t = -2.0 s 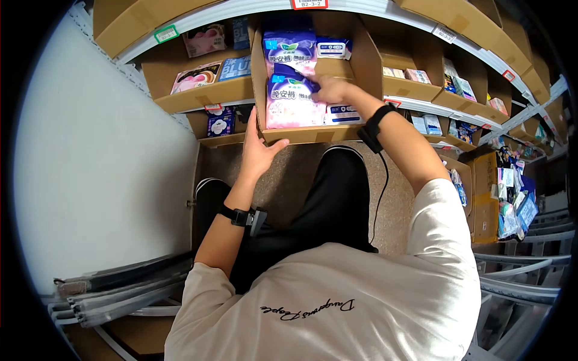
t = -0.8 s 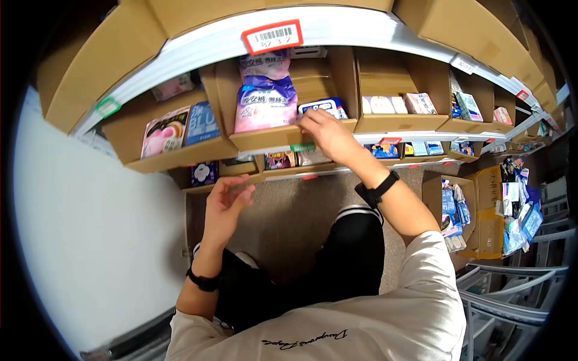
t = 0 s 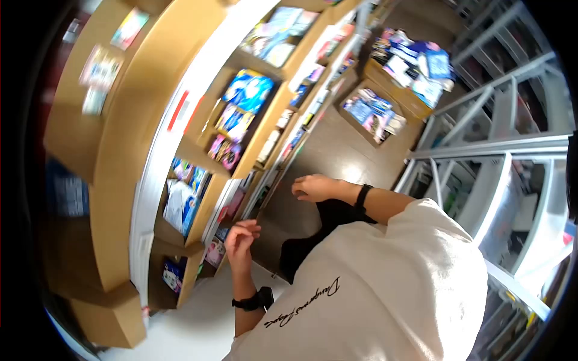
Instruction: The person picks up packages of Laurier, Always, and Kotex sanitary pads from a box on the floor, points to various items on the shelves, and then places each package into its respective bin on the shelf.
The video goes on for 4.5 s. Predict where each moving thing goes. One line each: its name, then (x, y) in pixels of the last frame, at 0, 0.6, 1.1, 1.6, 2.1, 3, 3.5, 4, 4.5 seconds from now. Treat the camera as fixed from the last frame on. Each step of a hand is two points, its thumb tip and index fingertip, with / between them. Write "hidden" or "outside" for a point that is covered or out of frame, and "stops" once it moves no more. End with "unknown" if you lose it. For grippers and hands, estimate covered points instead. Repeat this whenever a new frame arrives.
blue Laurier 400 pad pack: hidden (380, 105) (380, 105) (383, 102) (372, 41) (170, 329) (156, 346) stops
left hand: (251, 233)/(250, 232) (315, 98)/(321, 98) (359, 84)/(359, 85) (357, 86)/(357, 86) (357, 69)/(344, 60) (182, 341)/(167, 329) (167, 360)/(157, 354) stops
right hand: (301, 197)/(298, 192) (368, 140)/(371, 138) (376, 114)/(383, 122) (384, 103)/(386, 106) (379, 37)/(371, 31) (158, 334)/(153, 326) (129, 343)/(140, 341) (126, 345)/(107, 334) (137, 340)/(114, 328)

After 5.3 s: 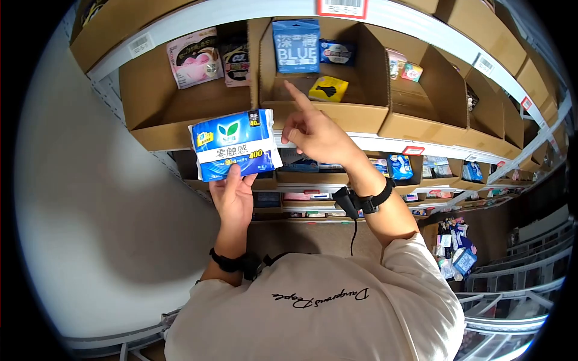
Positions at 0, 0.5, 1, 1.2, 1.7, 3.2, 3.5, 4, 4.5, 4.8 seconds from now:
blue Laurier 400 pad pack: (235, 145) (310, 142) (392, 142) (417, 147) (437, 147) (494, 162) (498, 162) (487, 178) (474, 198) (469, 200)
left hand: (233, 165)/(226, 149) (317, 166)/(306, 146) (394, 167)/(389, 145) (419, 172)/(415, 151) (438, 167)/(437, 152) (495, 176)/(491, 164) (498, 175)/(494, 165) (485, 188)/(484, 178) (474, 206)/(470, 198) (469, 209)/(465, 200)
right hand: (290, 130)/(290, 82) (367, 135)/(367, 92) (432, 145)/(440, 109) (451, 153)/(458, 121) (471, 156)/(479, 130) (514, 174)/(521, 157) (519, 178)/(525, 164) (508, 197)/(514, 184) (488, 210)/(492, 201) (482, 206)/(485, 196)

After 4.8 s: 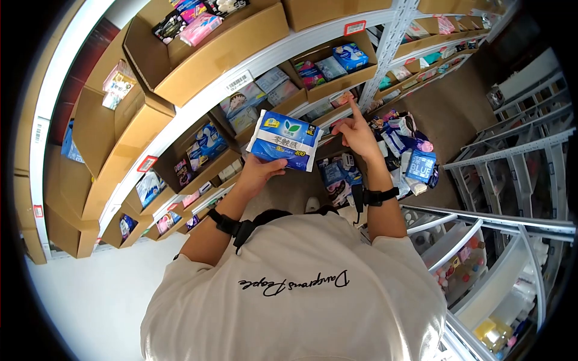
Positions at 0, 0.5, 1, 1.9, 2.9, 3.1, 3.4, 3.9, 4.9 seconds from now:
blue Laurier 400 pad pack: (284, 141) (252, 155) (215, 184) (169, 229) (149, 254) (149, 259) (148, 263) (147, 267) (144, 268)
blue Laurier 400 pad pack: hidden hidden (162, 186) (162, 186) (162, 186) (162, 186) (162, 186) (167, 200) (122, 251)
cardboard bin with Pure Cotton pack: (151, 191) (151, 191) (151, 191) (151, 191) (151, 191) (149, 194) (148, 211) (140, 219) (140, 219)
left hand: (283, 158)/(280, 143) (254, 172)/(249, 157) (218, 200)/(214, 186) (175, 242)/(171, 230) (156, 263)/(151, 255) (156, 267)/(150, 259) (155, 271)/(150, 264) (155, 275)/(149, 268) (142, 280)/(138, 263)
right hand: (340, 124)/(350, 98) (301, 132)/(307, 103) (259, 151)/(260, 120) (199, 196)/(199, 165) (155, 201)/(148, 189) (162, 203)/(160, 195) (168, 217)/(165, 212) (168, 202)/(165, 186) (116, 246)/(114, 235)

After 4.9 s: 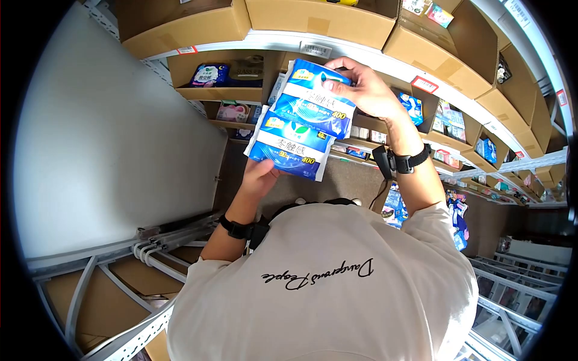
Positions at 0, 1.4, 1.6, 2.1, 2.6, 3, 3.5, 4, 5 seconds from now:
blue Laurier 400 pad pack: (291, 146) (288, 118) (270, 109) (274, 113) (250, 119) (241, 141) (299, 111) (381, 121) (333, 85)
blue Laurier 400 pad pack: (316, 98) (364, 105) (359, 111) (366, 120) (342, 91) (327, 104) (341, 108) (329, 104) (326, 136)
left hand: (270, 157)/(274, 129) (276, 151)/(280, 112) (261, 143)/(259, 105) (269, 146)/(263, 109) (232, 142)/(238, 117) (223, 157)/(228, 137) (280, 113)/(284, 107) (315, 107)/(315, 95) (323, 120)/(321, 111)
right hand: (325, 85)/(323, 72) (393, 89)/(381, 78) (396, 87)/(381, 87) (410, 109)/(393, 88) (354, 88)/(354, 72) (331, 88)/(333, 87) (334, 78)/(332, 77) (392, 121)/(395, 108) (343, 83)/(342, 70)

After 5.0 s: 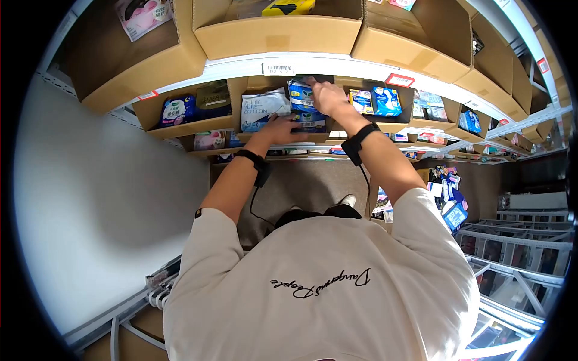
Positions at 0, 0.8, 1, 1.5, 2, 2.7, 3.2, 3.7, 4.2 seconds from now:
blue Laurier 400 pad pack: (304, 97) (291, 84) (290, 89) (299, 87) (298, 86) (285, 89) (279, 91) (285, 97) (305, 138)
cardboard bin with Pure Cotton pack: (285, 110) (274, 128) (275, 128) (277, 125) (277, 123) (278, 123) (278, 123) (281, 123) (283, 120)
left hand: (301, 135)/(297, 125) (291, 169)/(291, 160) (291, 169)/(291, 163) (292, 170)/(292, 163) (291, 169)/(291, 163) (294, 170)/(294, 163) (292, 167)/(292, 162) (293, 168)/(292, 161) (293, 161)/(278, 141)
right hand: (314, 94)/(310, 79) (298, 78)/(300, 74) (295, 82)/(293, 76) (292, 103)/(297, 87) (288, 94)/(312, 82) (294, 117)/(302, 99) (286, 106)/(292, 82) (294, 96)/(297, 80) (314, 126)/(310, 114)

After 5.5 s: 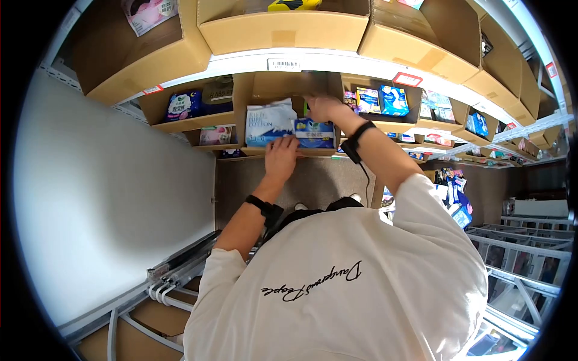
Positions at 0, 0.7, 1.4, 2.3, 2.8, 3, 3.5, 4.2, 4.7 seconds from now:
cardboard bin with Pure Cotton pack: (291, 115) (294, 92) (311, 90) (311, 90) (311, 90) (311, 90) (311, 90) hidden hidden
light blue BLUE pouch: hidden hidden (423, 187) (395, 187) (412, 187) (430, 188) (447, 164) (294, 98) (166, 107)
left hand: (298, 150)/(296, 140) (300, 107)/(298, 100) (412, 152)/(414, 152) (408, 178)/(407, 178) (416, 175)/(416, 174) (426, 178)/(425, 172) (445, 174)/(437, 157) (226, 151)/(252, 117) (178, 173)/(163, 140)
right hand: (310, 111)/(306, 94) (412, 171)/(412, 161) (421, 219)/(420, 217) (396, 192)/(397, 197) (412, 190)/(413, 192) (438, 194)/(435, 197) (477, 163)/(472, 166) (327, 80)/(323, 63) (146, 80)/(158, 61)

